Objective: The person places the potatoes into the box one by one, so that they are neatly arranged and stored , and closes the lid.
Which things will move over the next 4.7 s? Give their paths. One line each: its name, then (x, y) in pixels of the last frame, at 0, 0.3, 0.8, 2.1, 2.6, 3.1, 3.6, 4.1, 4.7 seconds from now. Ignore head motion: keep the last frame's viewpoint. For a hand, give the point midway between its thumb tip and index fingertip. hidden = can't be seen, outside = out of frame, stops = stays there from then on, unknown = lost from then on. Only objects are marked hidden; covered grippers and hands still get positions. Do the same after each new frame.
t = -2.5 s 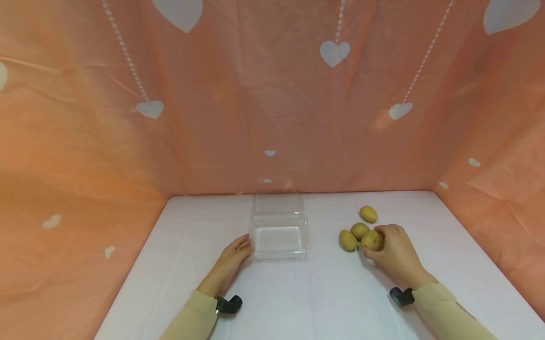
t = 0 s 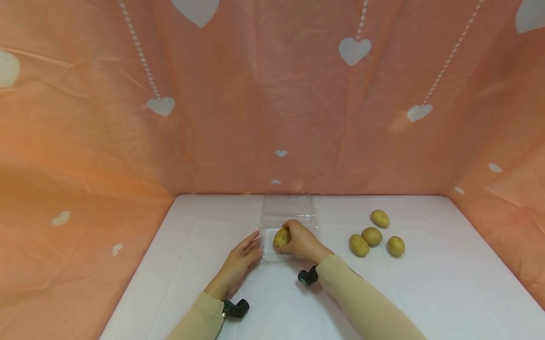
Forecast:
right hand: (277, 239) (277, 242) (271, 240) (364, 228) (374, 232) (372, 235) (370, 236) (370, 237) (371, 229)

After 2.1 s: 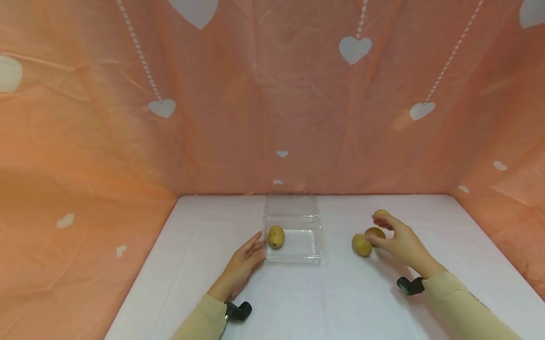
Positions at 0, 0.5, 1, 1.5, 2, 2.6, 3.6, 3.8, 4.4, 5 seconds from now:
yellow potato: (375, 234) (375, 234) (375, 234) (374, 236) (374, 236) (377, 229) (306, 234) (300, 237) (294, 238) (293, 236)
right hand: (367, 228) (376, 232) (374, 235) (373, 236) (373, 237) (374, 229) (302, 237) (298, 239) (293, 241) (289, 236)

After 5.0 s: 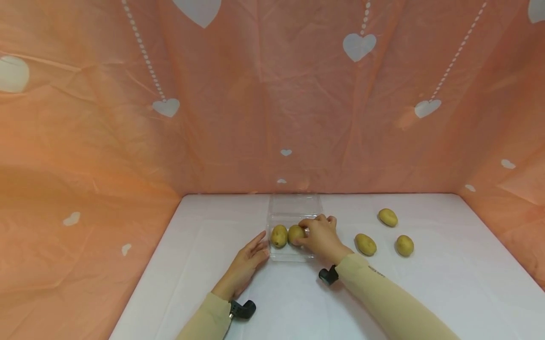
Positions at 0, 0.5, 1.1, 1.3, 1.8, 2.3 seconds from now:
right hand: (292, 236) (294, 234) (327, 224) (341, 228) (353, 240) (357, 242)

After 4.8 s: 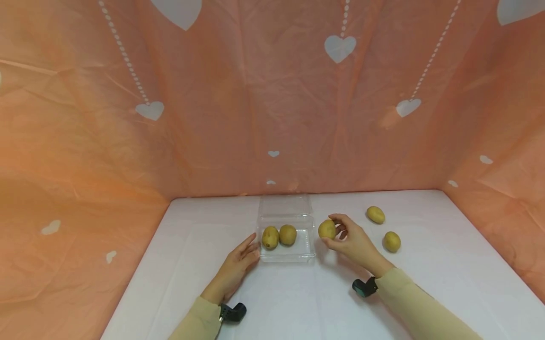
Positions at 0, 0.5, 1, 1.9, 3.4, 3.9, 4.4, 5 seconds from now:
yellow potato: (327, 230) (313, 230) (304, 234) stops
right hand: (322, 230) (308, 229) (298, 233) (298, 235) (375, 230) (391, 231) (393, 238) (390, 241)

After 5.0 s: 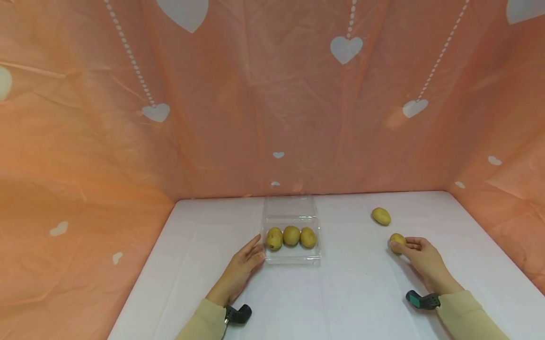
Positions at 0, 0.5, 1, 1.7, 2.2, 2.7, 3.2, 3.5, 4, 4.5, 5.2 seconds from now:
yellow potato: (397, 244) (395, 242) (395, 241) (389, 230) (346, 224) (302, 234) (279, 246) (277, 248) stops
right hand: (396, 243) (394, 241) (394, 239) (389, 228) (343, 224) (300, 234) (277, 246) (274, 248) (273, 250) (274, 248) (319, 220)

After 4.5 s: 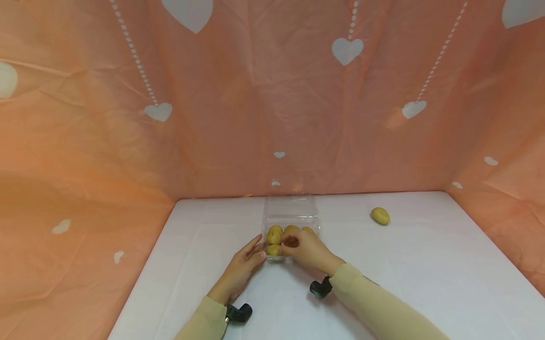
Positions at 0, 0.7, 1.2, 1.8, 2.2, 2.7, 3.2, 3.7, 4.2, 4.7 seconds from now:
yellow potato: (381, 216) (381, 216) (381, 216) (381, 216) (381, 215) (380, 214) (377, 216) (372, 216) (370, 217) (361, 216)
right hand: (275, 247) (319, 219) (347, 213) (374, 208) (378, 211) (379, 214) (376, 215) (370, 216) (369, 217) (358, 217)

